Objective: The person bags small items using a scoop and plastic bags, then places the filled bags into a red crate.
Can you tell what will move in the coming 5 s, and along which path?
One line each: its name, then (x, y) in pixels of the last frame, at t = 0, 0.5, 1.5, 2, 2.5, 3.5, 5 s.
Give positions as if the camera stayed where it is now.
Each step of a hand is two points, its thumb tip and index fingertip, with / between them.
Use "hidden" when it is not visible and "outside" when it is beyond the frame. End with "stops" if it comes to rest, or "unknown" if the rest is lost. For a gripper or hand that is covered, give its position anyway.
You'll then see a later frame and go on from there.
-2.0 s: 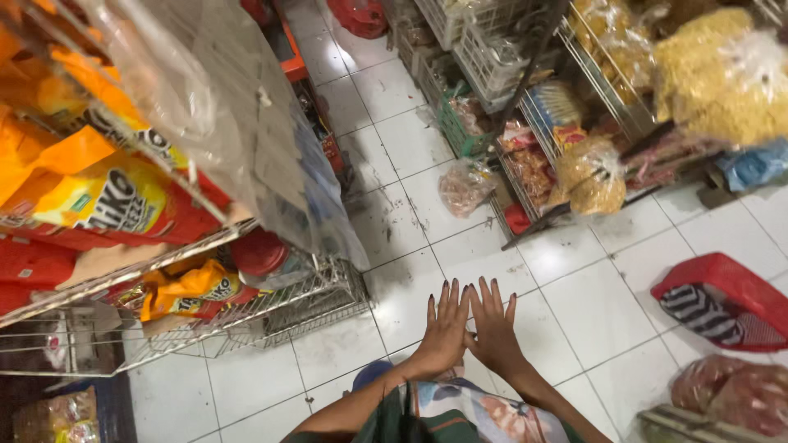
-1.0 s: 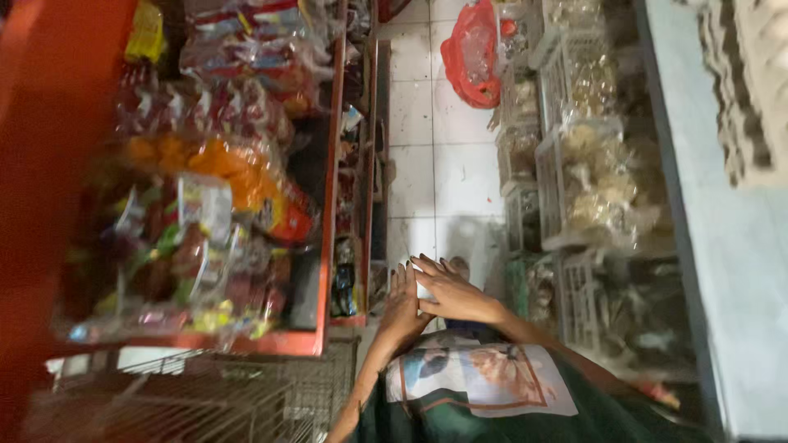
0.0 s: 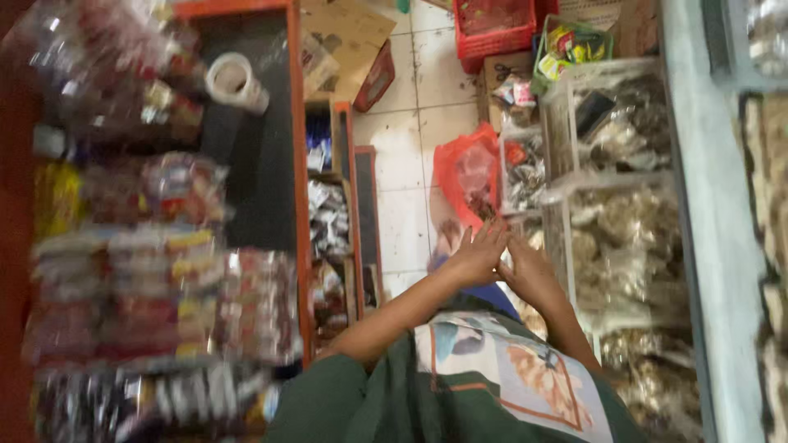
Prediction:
left hand: (503, 279)/(505, 234) (474, 97)/(463, 64) outside outside outside outside outside
right hand: (496, 261)/(506, 231) (459, 68)/(461, 63) outside outside outside outside outside

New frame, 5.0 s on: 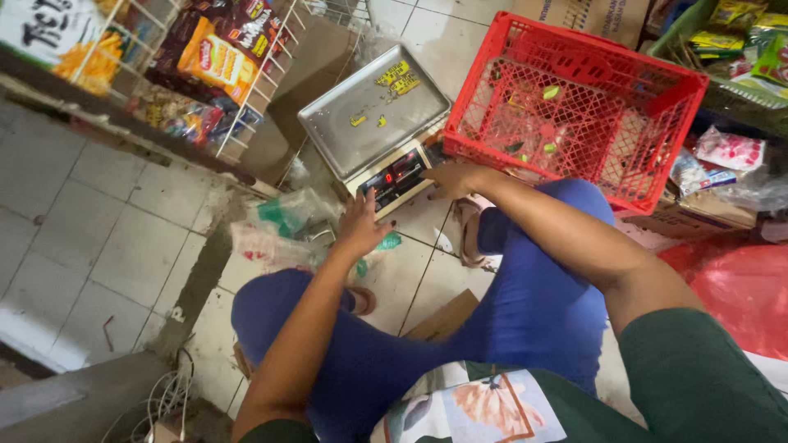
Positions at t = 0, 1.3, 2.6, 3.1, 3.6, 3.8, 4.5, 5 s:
red mesh crate: (573, 111) (461, 130) (588, 80) (563, 106) stops
left hand: (389, 227)/(368, 189) (376, 183)/(366, 164) (381, 199)/(371, 186) (330, 206)/(310, 197) (367, 164)/(341, 145) (385, 165)/(359, 144) (393, 162)/(360, 144) (430, 151)/(401, 122)
right hand: (428, 198)/(419, 171) (436, 231)/(434, 223) (609, 178)/(601, 169) (433, 218)/(425, 206) (399, 123)/(401, 99) (429, 81)/(449, 77) (417, 67)/(411, 80) (413, 68)/(426, 50)

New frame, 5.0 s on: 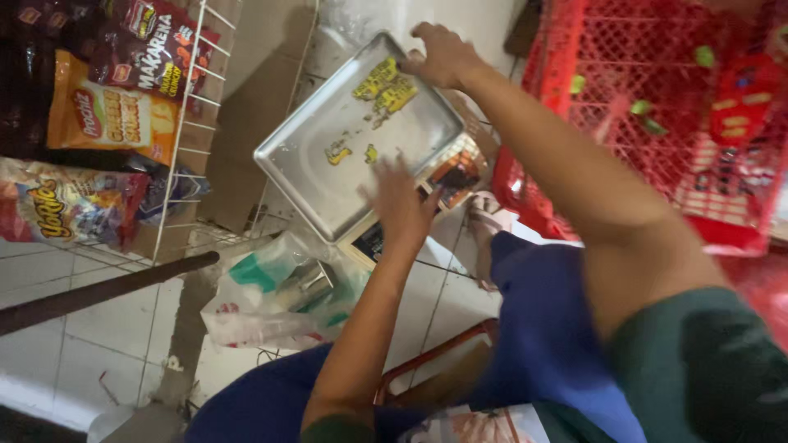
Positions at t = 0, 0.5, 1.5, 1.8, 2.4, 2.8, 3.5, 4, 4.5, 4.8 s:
red mesh crate: (653, 111) (661, 112) (353, 116) (322, 129) (363, 143) (348, 142) (353, 117) (366, 129) stops
digital scale with steel tray: (369, 148) (416, 196) stops
stack of flat clear plastic bags: hidden hidden (632, 188) (632, 188) (601, 163) (701, 144) (326, 179) (321, 187) stops
left hand: (439, 194)/(397, 157) (506, 188)/(483, 158) (301, 210)/(278, 192) (247, 217)/(233, 187) (474, 217)/(471, 171) (424, 255)/(420, 223) (322, 268)/(315, 247) (316, 271)/(327, 246) (322, 274)/(327, 262) (332, 274)/(333, 261)
right hand: (404, 69)/(419, 34) (611, 239)/(608, 220) (451, 159)/(438, 137) (584, 165)/(588, 154) (575, 171)/(577, 170) (669, 110)/(709, 74) (376, 141)/(362, 134) (347, 261)/(323, 253) (337, 304)/(319, 296) (339, 298)/(323, 288)

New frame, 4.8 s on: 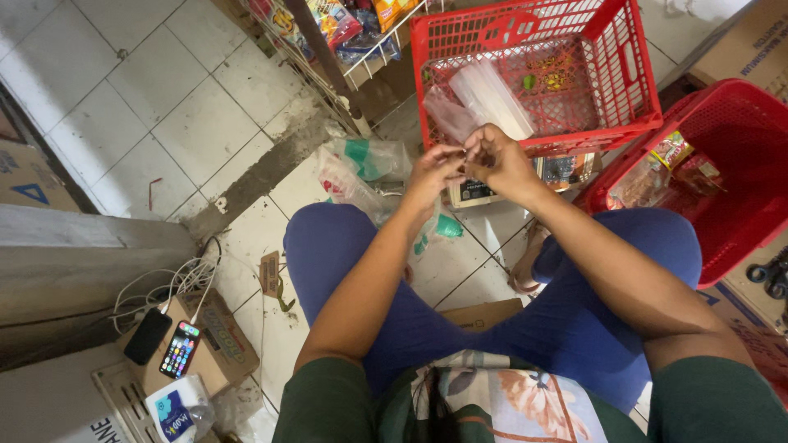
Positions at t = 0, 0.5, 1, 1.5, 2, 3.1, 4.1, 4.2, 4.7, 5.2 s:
small clear plastic bag: (451, 118) (459, 131) (450, 140) (386, 179) (365, 192) (319, 200) (343, 194) (344, 191) (326, 212) (321, 217)
large white and green plastic bag of grains: (369, 182) (369, 182) (369, 182) (369, 182) (369, 182) (379, 207) (390, 218) (394, 218) (382, 193) (402, 227)
left hand: (459, 159)/(462, 153) (431, 138)/(438, 123) (431, 162)/(426, 142) (374, 225)/(359, 204) (331, 197)/(341, 197) (345, 210)/(340, 200) (376, 213)/(358, 195) (374, 210)/(364, 194) (347, 211)/(347, 216) (342, 210)/(342, 219)
right hand: (468, 169)/(469, 149) (514, 120)/(518, 97) (462, 136)/(461, 122) (411, 146)/(399, 142) (398, 183)/(397, 171) (388, 260)/(388, 246) (408, 197)/(406, 202) (408, 191)/(409, 191) (359, 217)/(356, 213) (451, 265)/(444, 254)

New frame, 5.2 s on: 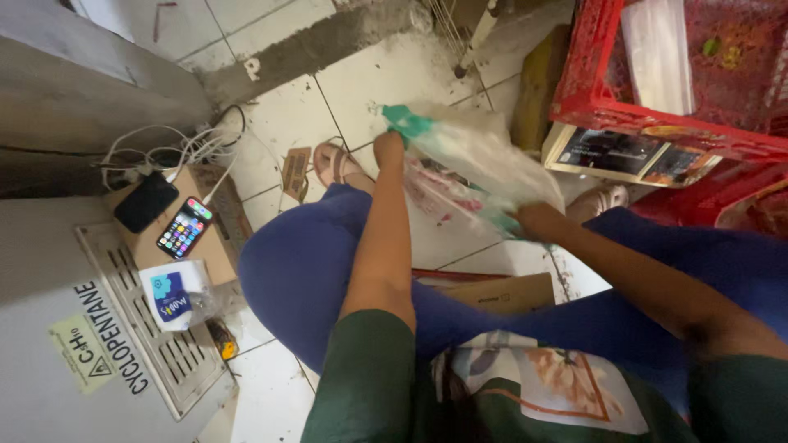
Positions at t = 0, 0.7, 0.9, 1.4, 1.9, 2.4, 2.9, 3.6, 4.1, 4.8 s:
small clear plastic bag: (378, 128) (367, 134) (371, 115) (397, 102) (374, 138) (412, 114) (397, 109) (391, 106) (394, 98) (448, 74)
large white and green plastic bag of grains: (468, 170) (455, 137) (457, 128) (473, 151) (456, 163) (464, 156) (461, 148) (459, 149) (457, 130) (456, 163)
left hand: (403, 127)/(397, 137) (395, 139)/(382, 144) (404, 122)/(384, 120) (427, 139)/(412, 115) (410, 166)/(385, 144) (470, 154)/(425, 118) (416, 111)/(412, 103) (407, 118)/(405, 124) (423, 110)/(414, 119) (430, 104)/(403, 66)
right hand: (509, 229)/(503, 214) (507, 76)/(508, 74) (480, 96)/(495, 62) (479, 193)/(472, 185) (493, 202)/(492, 199) (482, 198)/(479, 198) (502, 176)/(499, 167) (466, 167)/(473, 130) (454, 179)/(447, 161) (488, 121)/(487, 100)

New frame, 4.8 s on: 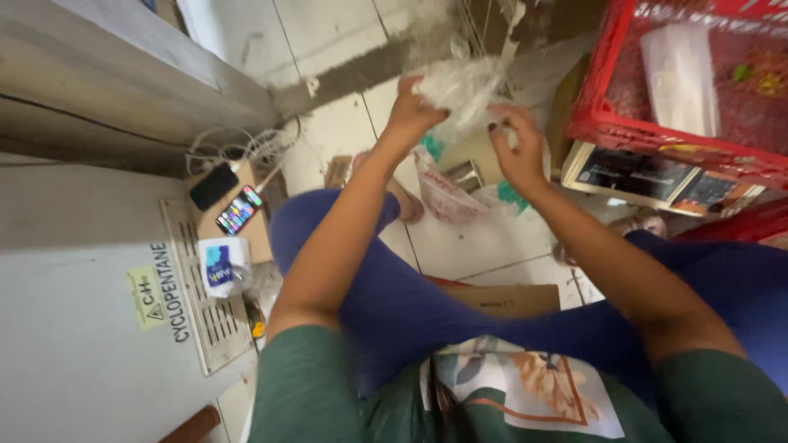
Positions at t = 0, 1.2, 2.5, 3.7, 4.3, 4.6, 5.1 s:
small clear plastic bag: (461, 89) (440, 100) (423, 103) (469, 132) (457, 147) (438, 140) (403, 139)
metal scoop: (463, 176) (463, 176) (472, 173) (513, 162) (458, 140) (478, 123) hidden
left hand: (445, 114)/(425, 82) (426, 100)/(413, 86) (415, 99)/(401, 97) (459, 114)/(448, 117) (463, 111)/(461, 120) (432, 107)/(428, 115) (400, 93)/(400, 107)
right hand: (495, 130)/(493, 111) (470, 126)/(472, 120) (468, 168)/(468, 161) (537, 184)/(547, 182) (480, 139)/(488, 130) (503, 145)/(521, 125) (490, 171)/(503, 164)

